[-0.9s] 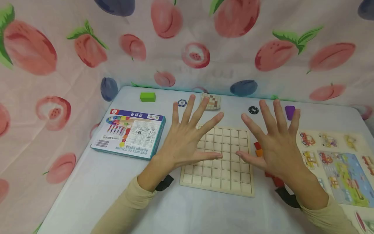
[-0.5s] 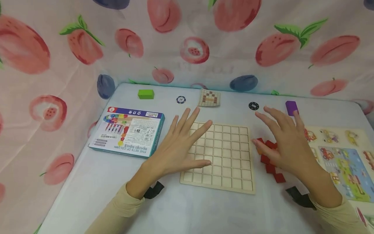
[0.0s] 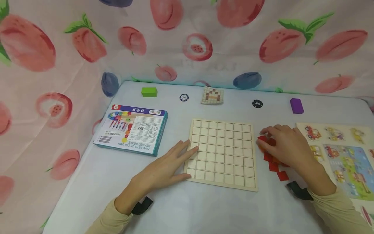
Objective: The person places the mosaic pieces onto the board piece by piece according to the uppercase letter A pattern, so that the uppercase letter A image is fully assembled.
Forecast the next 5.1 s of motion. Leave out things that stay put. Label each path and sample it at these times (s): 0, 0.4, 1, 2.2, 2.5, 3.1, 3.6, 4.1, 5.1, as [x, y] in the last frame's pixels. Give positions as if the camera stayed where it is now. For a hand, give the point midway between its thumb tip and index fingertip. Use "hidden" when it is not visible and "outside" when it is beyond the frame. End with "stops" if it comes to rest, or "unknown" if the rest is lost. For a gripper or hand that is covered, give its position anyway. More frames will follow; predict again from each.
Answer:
red square mosaic tile: [262, 140] [261, 140] [238, 129] [221, 126] stops
red square mosaic tile: [273, 142] [273, 142] [273, 142] [273, 142] [273, 140] [273, 139] [263, 137] [231, 133] [229, 134]
right hand: [261, 139] [260, 139] [237, 129] [267, 139] [271, 143] [272, 141] [260, 139] [231, 135] [274, 145]

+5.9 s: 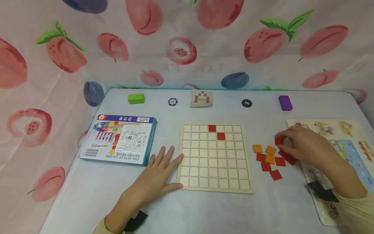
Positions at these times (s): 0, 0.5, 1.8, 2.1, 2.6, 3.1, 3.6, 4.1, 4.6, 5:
red square mosaic tile: [279, 140] [266, 138] [230, 145] stops
red square mosaic tile: [284, 154] [284, 154] [284, 154] [284, 153] [286, 149] [279, 148] [241, 151] [231, 153] stops
right hand: [277, 144] [264, 141] [270, 150] [282, 155] [285, 152] [277, 151] [241, 152] [231, 156] [252, 153] [286, 157]

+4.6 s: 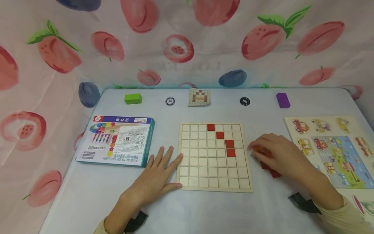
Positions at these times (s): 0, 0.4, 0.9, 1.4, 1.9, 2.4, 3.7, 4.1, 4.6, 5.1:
red square mosaic tile: [294, 157] [293, 156] [282, 152] [236, 159] [231, 162] stops
red square mosaic tile: [280, 159] [280, 159] [280, 159] [280, 159] [280, 159] [279, 158] [202, 135] stops
right hand: [251, 152] [285, 155] [278, 155] [236, 161] [233, 166] [277, 162] [203, 138] [226, 143] [257, 159] [255, 157]

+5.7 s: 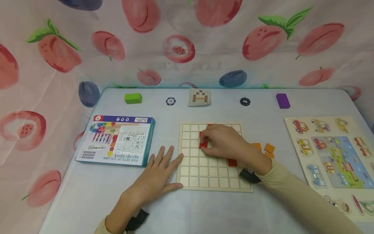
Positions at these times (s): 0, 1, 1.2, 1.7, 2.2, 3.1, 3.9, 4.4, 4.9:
red square mosaic tile: [203, 145] [194, 143] stops
red square mosaic tile: hidden hidden hidden [278, 174] [218, 160] [194, 151] stops
red square mosaic tile: [266, 165] [266, 165] [266, 165] [266, 165] [266, 165] [266, 165] [265, 165] [203, 163] [194, 160]
right hand: [204, 147] [246, 158] [265, 167] [274, 176] [219, 162] [208, 159] [260, 168] [205, 164] [196, 164]

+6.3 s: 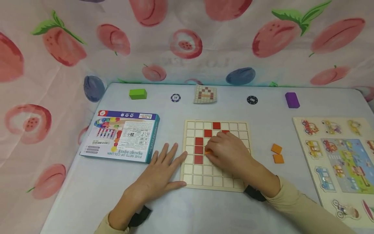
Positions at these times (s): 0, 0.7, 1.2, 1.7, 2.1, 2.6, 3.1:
orange square mosaic tile: [276, 149] [276, 149] [277, 149] [245, 147] [217, 151] stops
right hand: [209, 153] [219, 153] [274, 150] [244, 148] [217, 154] [230, 156] [279, 163]

